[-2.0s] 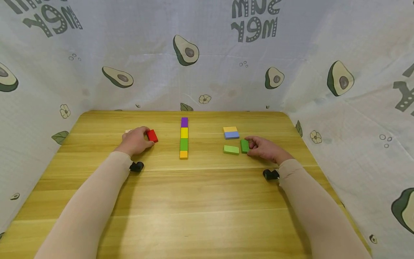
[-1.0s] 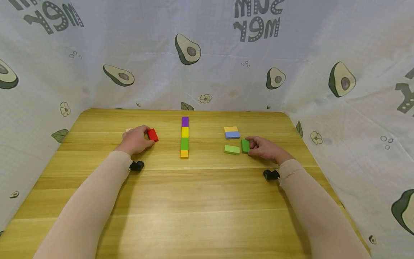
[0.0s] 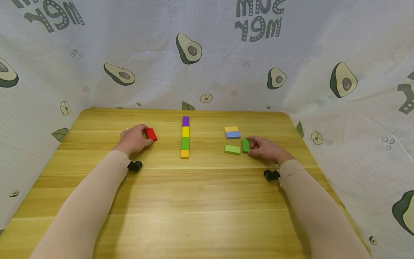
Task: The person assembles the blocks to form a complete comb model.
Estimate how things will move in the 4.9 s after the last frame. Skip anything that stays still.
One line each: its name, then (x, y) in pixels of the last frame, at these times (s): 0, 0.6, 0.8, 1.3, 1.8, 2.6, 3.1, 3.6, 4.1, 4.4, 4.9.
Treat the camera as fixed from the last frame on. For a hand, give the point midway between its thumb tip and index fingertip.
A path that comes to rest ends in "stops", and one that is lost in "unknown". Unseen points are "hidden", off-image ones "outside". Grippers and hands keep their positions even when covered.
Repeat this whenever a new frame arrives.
red block: (151, 134) (155, 136) (158, 138) (170, 150) (179, 168) (182, 170) (183, 167) stops
left hand: (157, 135) (160, 137) (163, 139) (176, 151) (186, 168) (190, 171) stops

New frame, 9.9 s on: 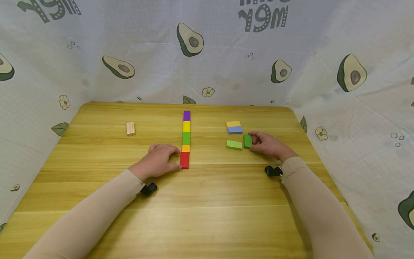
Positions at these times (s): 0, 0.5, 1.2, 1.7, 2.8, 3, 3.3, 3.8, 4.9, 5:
green block: (248, 141) (248, 141) (248, 141) (248, 142) (201, 170) (190, 177) (185, 180) (183, 179) stops
left hand: (187, 161) (188, 161) (189, 160) (184, 158) (136, 130) stops
right hand: (257, 141) (257, 141) (257, 141) (258, 143) (211, 171) (199, 179) (194, 181) (190, 181) (191, 177) (191, 177)

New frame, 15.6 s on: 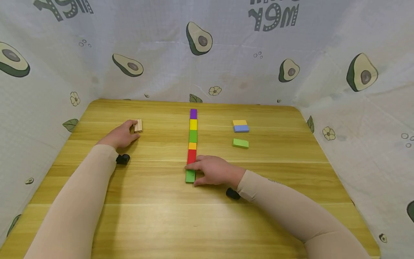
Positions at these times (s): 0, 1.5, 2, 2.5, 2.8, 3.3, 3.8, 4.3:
plain wooden block: (138, 126) (138, 122) (170, 108) (199, 109) (201, 109) (203, 111) (203, 111) (207, 113)
left hand: (144, 128) (147, 121) (179, 109) (206, 110) (209, 110) (211, 113) (210, 114) (212, 117)
right hand: (196, 179) (252, 145) stops

